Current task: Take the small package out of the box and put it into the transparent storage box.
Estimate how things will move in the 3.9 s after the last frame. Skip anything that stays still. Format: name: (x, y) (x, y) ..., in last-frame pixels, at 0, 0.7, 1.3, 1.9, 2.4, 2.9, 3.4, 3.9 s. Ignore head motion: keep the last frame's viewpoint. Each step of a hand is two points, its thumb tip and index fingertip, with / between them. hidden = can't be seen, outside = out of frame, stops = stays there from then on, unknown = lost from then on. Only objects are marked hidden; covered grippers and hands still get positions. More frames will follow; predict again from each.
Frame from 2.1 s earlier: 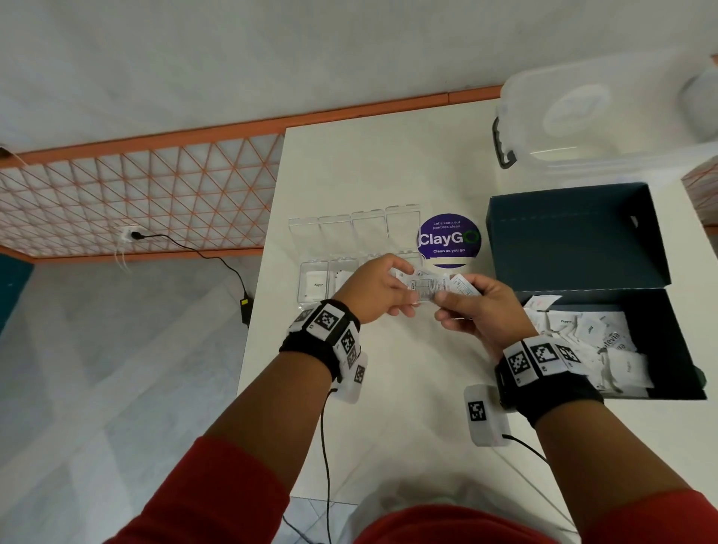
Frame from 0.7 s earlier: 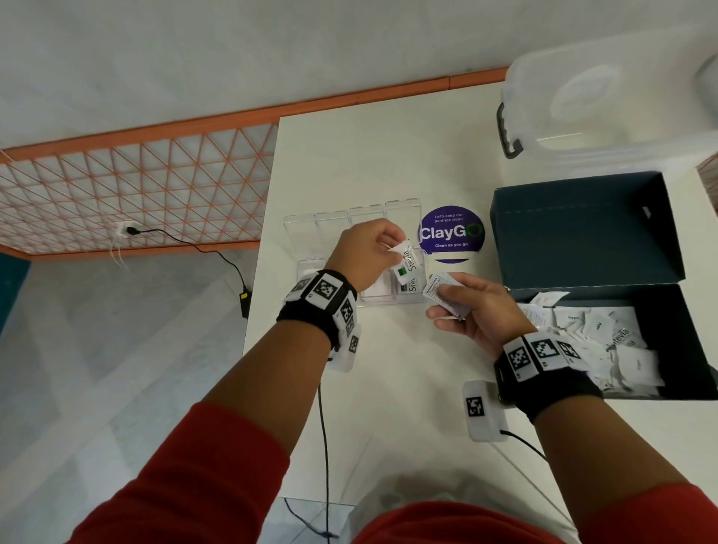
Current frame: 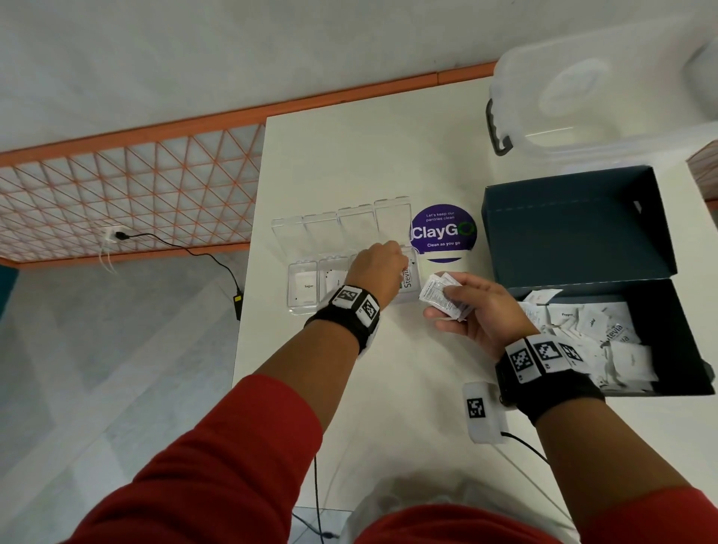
small bunch of Stevia packets: (442, 294) (460, 279) (449, 282) (446, 289) (435, 291) (417, 273) (412, 276) (402, 275)
white and green Stevia packet: hidden (428, 274) (411, 278) (399, 264) (405, 275) hidden hidden hidden
left hand: (399, 269)/(402, 266) (428, 271)/(431, 263) (406, 277)/(404, 257) (392, 259)/(396, 248) (402, 265)/(406, 260) (405, 263)/(413, 250) (399, 264)/(405, 254) (395, 256)/(401, 254)
right hand: (442, 290)/(432, 279) (444, 274)/(448, 271) (430, 285)/(432, 276) (435, 290)/(433, 283) (442, 287)/(439, 280) (424, 289)/(424, 286) (424, 298)/(433, 290) (437, 300)/(438, 297)

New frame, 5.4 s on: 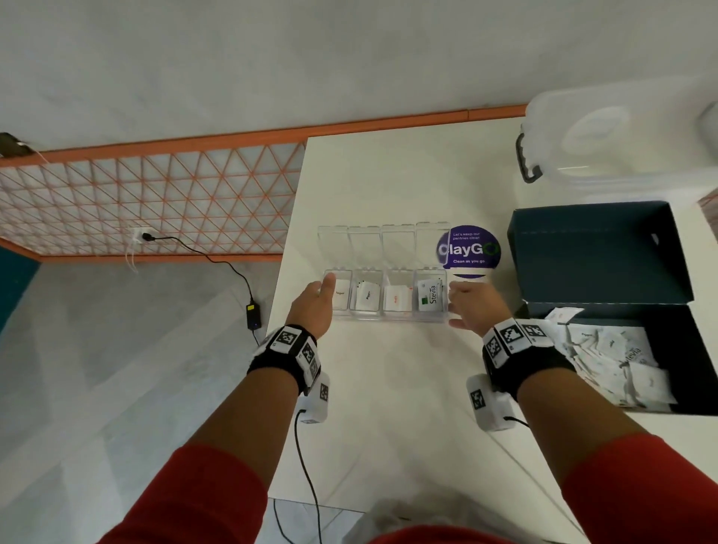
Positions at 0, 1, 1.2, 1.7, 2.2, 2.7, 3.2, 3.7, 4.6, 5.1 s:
handful of white packets: hidden hidden hidden hidden hidden (615, 380) (604, 332) (506, 300) (427, 289) (425, 291)
white pepper packet: hidden hidden hidden hidden hidden hidden hidden (472, 301) (359, 283) (366, 286)
left hand: (329, 271)/(323, 291) (566, 425)/(538, 327) (574, 419)/(535, 326) (575, 417)/(537, 325) (573, 415)/(535, 325) (576, 415)/(537, 325) (573, 295)/(554, 271) (461, 278)/(462, 272) (351, 271)/(357, 265) (374, 273)/(373, 271)
right hand: (442, 288)/(449, 280) (604, 377)/(598, 338) (592, 390)/(605, 367) (567, 376)/(561, 365) (545, 378)/(547, 367) (589, 363)/(589, 362) (598, 340)/(560, 325) (504, 288)/(478, 273) (412, 291)/(414, 272) (408, 295)/(411, 276)

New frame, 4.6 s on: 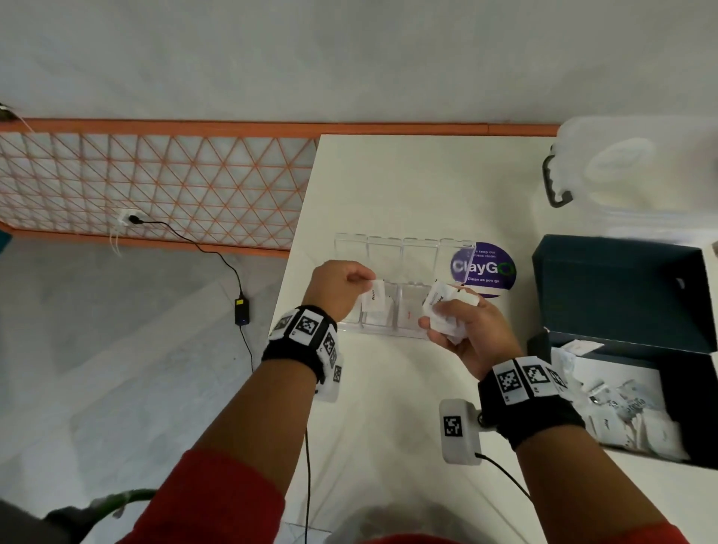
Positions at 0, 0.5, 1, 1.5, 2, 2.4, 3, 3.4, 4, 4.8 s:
handful of white packets: (449, 310) (446, 311) (458, 295) (442, 291) (441, 301) (432, 301) (437, 295) (432, 288) (451, 294) (430, 309)
white pepper packet: hidden hidden (419, 319) (407, 311) (379, 303) (378, 297) hidden hidden hidden hidden
white pepper packet: hidden hidden hidden hidden hidden hidden (402, 307) (398, 302) (383, 309) hidden
left hand: (368, 282)/(374, 277) (393, 287)/(392, 284) (414, 325)/(426, 296) (402, 303)/(406, 283) (367, 294)/(374, 291) (389, 289)/(387, 291) (401, 303)/(406, 284) (394, 302)/(388, 294) (374, 302)/(381, 294) (433, 296)/(427, 285)
right hand: (433, 310)/(436, 290) (429, 314)/(432, 294) (431, 302)/(439, 287) (413, 297)/(421, 284) (422, 296)/(425, 281) (424, 302)/(424, 283) (412, 305)/(418, 287) (406, 304)/(414, 287) (426, 295)/(432, 284) (412, 311)/(410, 295)

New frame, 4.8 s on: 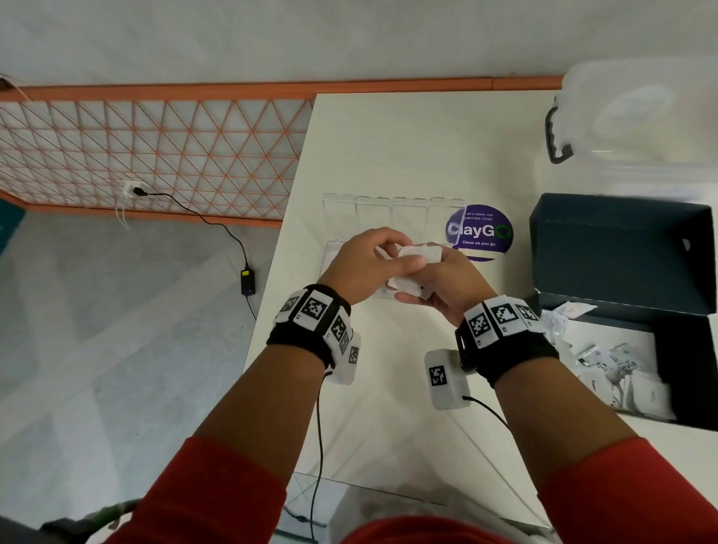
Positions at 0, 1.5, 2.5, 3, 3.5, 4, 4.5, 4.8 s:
white sugar packet: hidden hidden (379, 252) (337, 249) (340, 265) hidden hidden hidden
left hand: (419, 256)/(413, 245) (336, 261)/(338, 258) (384, 262)/(367, 227) (323, 251)/(328, 241) (331, 260)/(335, 254) (363, 244)/(365, 239) (375, 254)/(381, 226) (361, 243)/(366, 237)
right hand: (399, 272)/(397, 256) (418, 256)/(412, 248) (402, 266)/(399, 249) (399, 266)/(396, 252) (406, 269)/(401, 255) (396, 268)/(396, 253) (403, 265)/(403, 254) (407, 267)/(407, 258)

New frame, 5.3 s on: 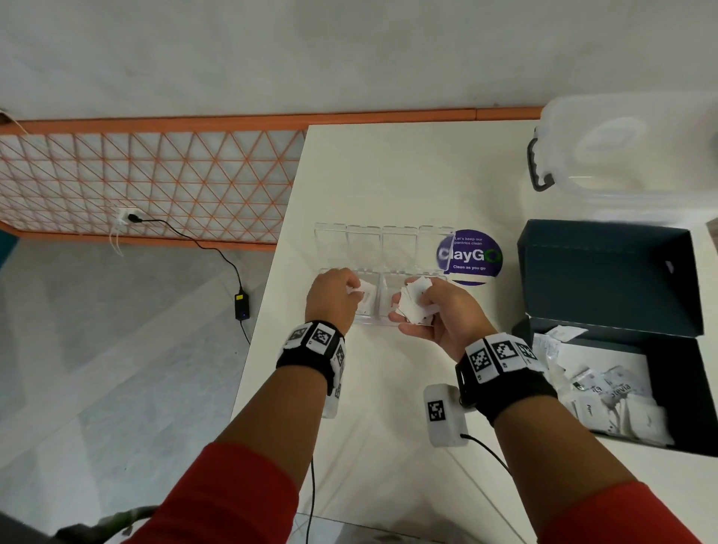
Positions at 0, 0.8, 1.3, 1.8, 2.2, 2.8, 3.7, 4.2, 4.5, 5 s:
handful of white packets: (416, 301) (414, 292) (413, 297) (414, 302) (405, 309) (399, 307) (416, 303) (422, 305) (431, 305) (423, 307)
white pepper packet: hidden (384, 293) (365, 278) (363, 298) (363, 303) (363, 303) hidden hidden hidden hidden
white pepper packet: hidden hidden hidden hidden (392, 284) (364, 277) (364, 292) (363, 300) hidden hidden
white packet with red print: hidden hidden hidden hidden hidden hidden (399, 291) (384, 274) (393, 302) hidden
left hand: (359, 290)/(357, 285) (384, 262)/(384, 263) (355, 268)/(362, 260) (359, 275)/(363, 272) (381, 276)/(385, 268) (356, 263)/(355, 256) (396, 301)/(399, 277) (374, 264)/(379, 259) (389, 288)/(391, 282) (413, 297)/(411, 282)
right hand: (419, 300)/(405, 285) (393, 305)/(394, 288) (407, 288)/(399, 281) (413, 293)/(401, 287) (396, 298)/(392, 290) (400, 303)/(391, 290) (404, 300)/(406, 292) (413, 301)/(414, 292) (422, 301)/(423, 291) (420, 309)/(413, 295)

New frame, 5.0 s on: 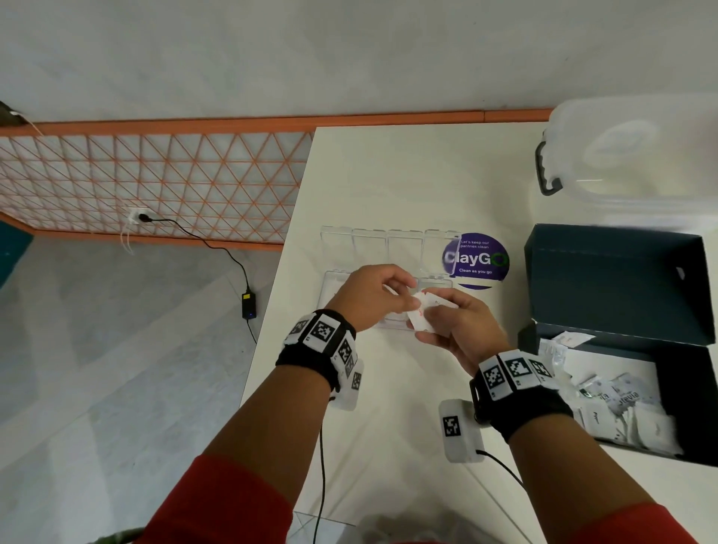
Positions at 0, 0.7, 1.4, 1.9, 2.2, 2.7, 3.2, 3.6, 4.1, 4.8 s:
white packet with red print: (420, 305) (394, 291) (402, 303) (402, 301) (401, 307) hidden hidden hidden hidden hidden
white packet with red print: hidden hidden hidden hidden (420, 309) (407, 293) (398, 298) hidden hidden (398, 305)
white pepper packet: hidden hidden hidden hidden hidden hidden (436, 302) (431, 302) (405, 291) (372, 304)
left hand: (418, 301)/(416, 286) (387, 275)/(390, 265) (398, 298)/(397, 299) (403, 305)/(405, 297) (402, 280)/(406, 284) (403, 275)/(402, 268) (396, 289)/(399, 285) (420, 292)/(420, 285) (396, 275)/(396, 269) (381, 278)/(380, 281)
right hand: (425, 313)/(419, 299) (434, 321)/(421, 303) (422, 326)/(418, 304) (420, 321)/(421, 303) (429, 312)/(434, 299) (423, 316)/(422, 302) (437, 319)/(435, 300) (425, 318)/(428, 305) (416, 325)/(423, 309) (431, 318)/(426, 301)

